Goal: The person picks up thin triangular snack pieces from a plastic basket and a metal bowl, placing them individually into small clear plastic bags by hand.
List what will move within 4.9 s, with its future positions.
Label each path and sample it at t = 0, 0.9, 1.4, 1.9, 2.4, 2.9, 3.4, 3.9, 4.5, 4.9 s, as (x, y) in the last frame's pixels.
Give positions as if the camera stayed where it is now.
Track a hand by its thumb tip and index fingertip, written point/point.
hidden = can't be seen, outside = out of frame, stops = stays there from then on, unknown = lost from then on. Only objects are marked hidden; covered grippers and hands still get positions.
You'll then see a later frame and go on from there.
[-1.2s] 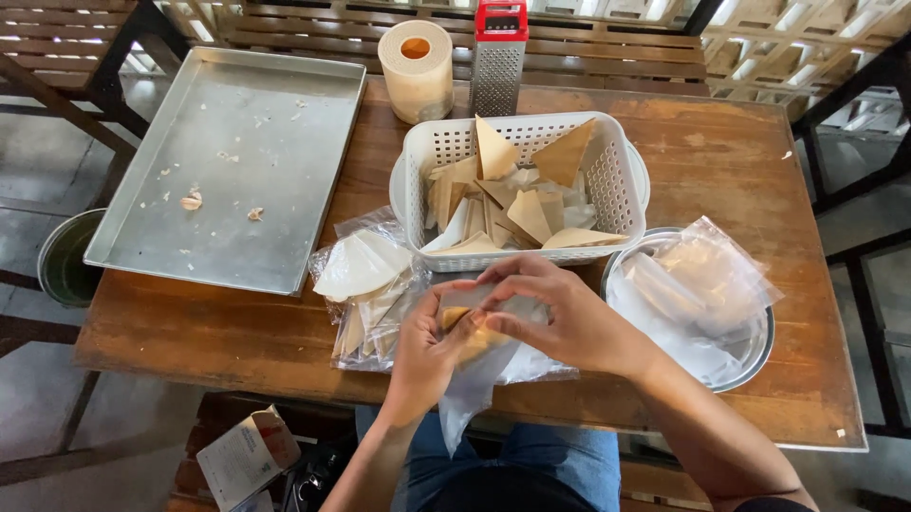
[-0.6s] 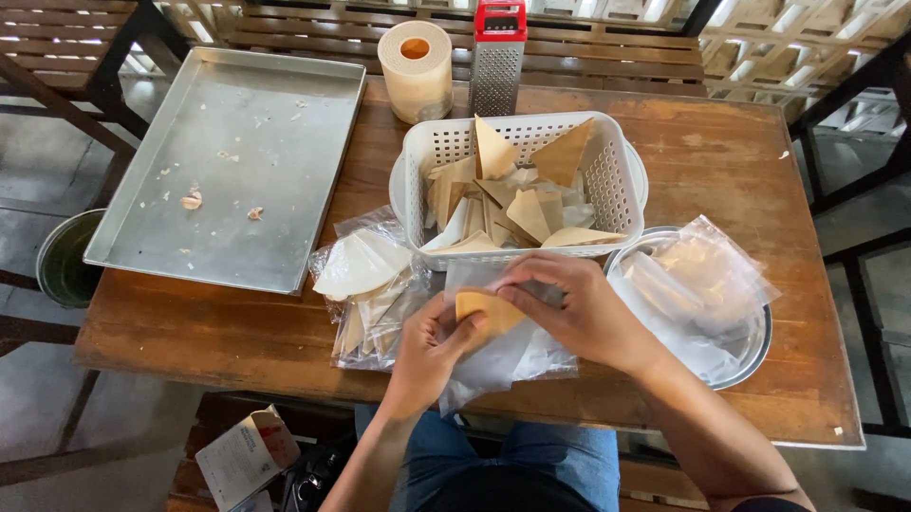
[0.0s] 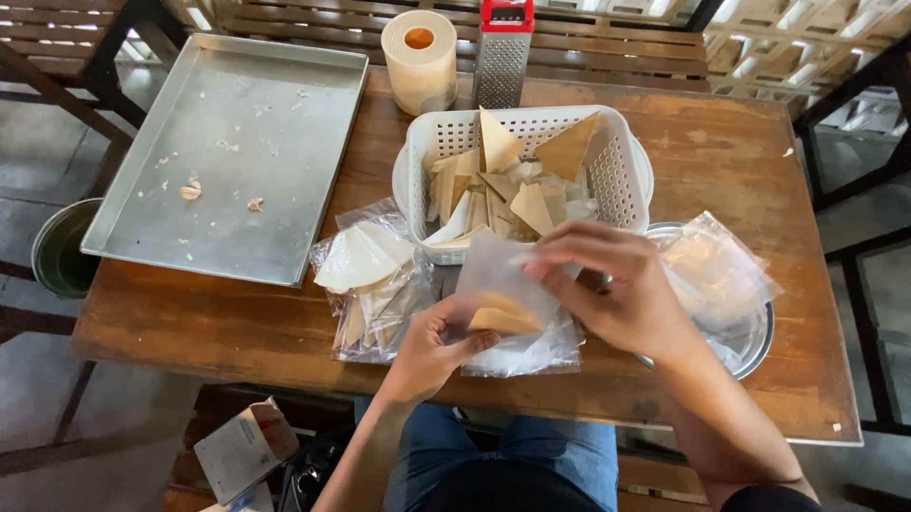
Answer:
small clear plastic bag: (505, 303) (514, 312) (510, 293) (496, 302) (503, 277) (502, 272) (500, 277) (498, 290) (513, 329) (524, 336)
tan triangular piece: (501, 316) (504, 335) (495, 320) (491, 325) (493, 309) (491, 305) (493, 310) (497, 318) (500, 371) (512, 380)
left hand: (504, 336)/(502, 316) (504, 361)/(517, 344) (514, 358)/(516, 326) (516, 355)/(514, 335) (491, 313)/(507, 312) (498, 318)/(504, 313) (504, 316)/(511, 321) (477, 322)/(483, 339) (498, 350)/(510, 358) (515, 357)/(524, 345)
right hand: (532, 270)/(522, 276) (545, 276)/(543, 256) (530, 318)/(525, 315) (531, 313)/(535, 312) (522, 320)/(520, 322) (524, 318)/(525, 320) (524, 321)/(531, 321) (532, 316)/(532, 324) (562, 283)/(561, 302) (558, 290)/(564, 302)

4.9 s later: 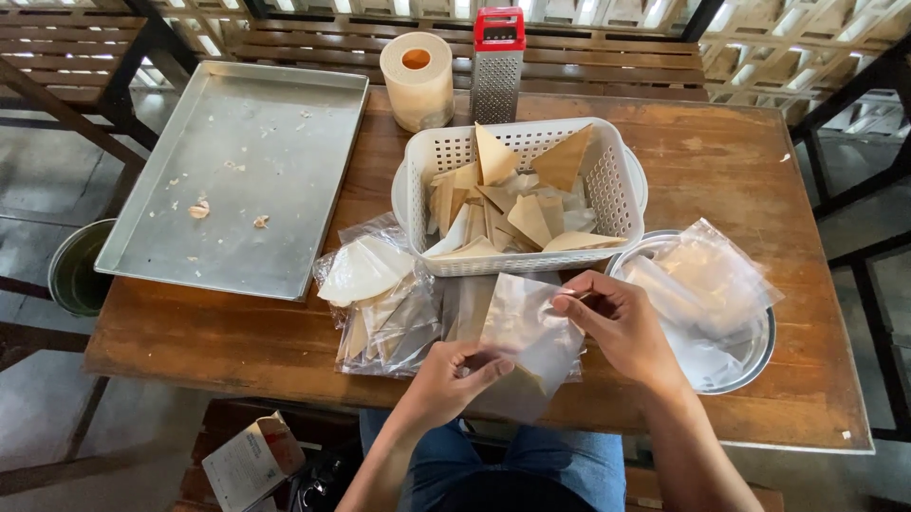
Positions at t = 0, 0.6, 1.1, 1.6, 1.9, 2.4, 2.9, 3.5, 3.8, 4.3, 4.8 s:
small clear plastic bag: (521, 346) (522, 363) (524, 367) (519, 366) (500, 366) (482, 381) (495, 344) (503, 322) stops
tan triangular piece: (510, 390) (498, 407) (498, 407) (491, 409) (479, 412) (478, 405) (492, 363) (500, 323) (501, 326) hidden hidden
left hand: (512, 366)/(522, 355) (513, 375)/(519, 375) (515, 378)/(518, 368) (497, 376)/(504, 382) (480, 370)/(487, 379) (465, 356)/(471, 363) (475, 318)/(478, 327) (476, 292)/(474, 306) (452, 303)/(444, 303) (533, 360)/(530, 303) (528, 378)/(529, 320)
right hand: (553, 299)/(560, 311) (537, 329)/(535, 306) (532, 317)/(539, 324) (547, 288)/(553, 299) (551, 278)/(553, 271) (540, 266)/(536, 252) (542, 245)/(537, 240) (539, 261)/(538, 252) (563, 263)/(568, 248) (623, 312)/(627, 303) (601, 330)/(610, 324)

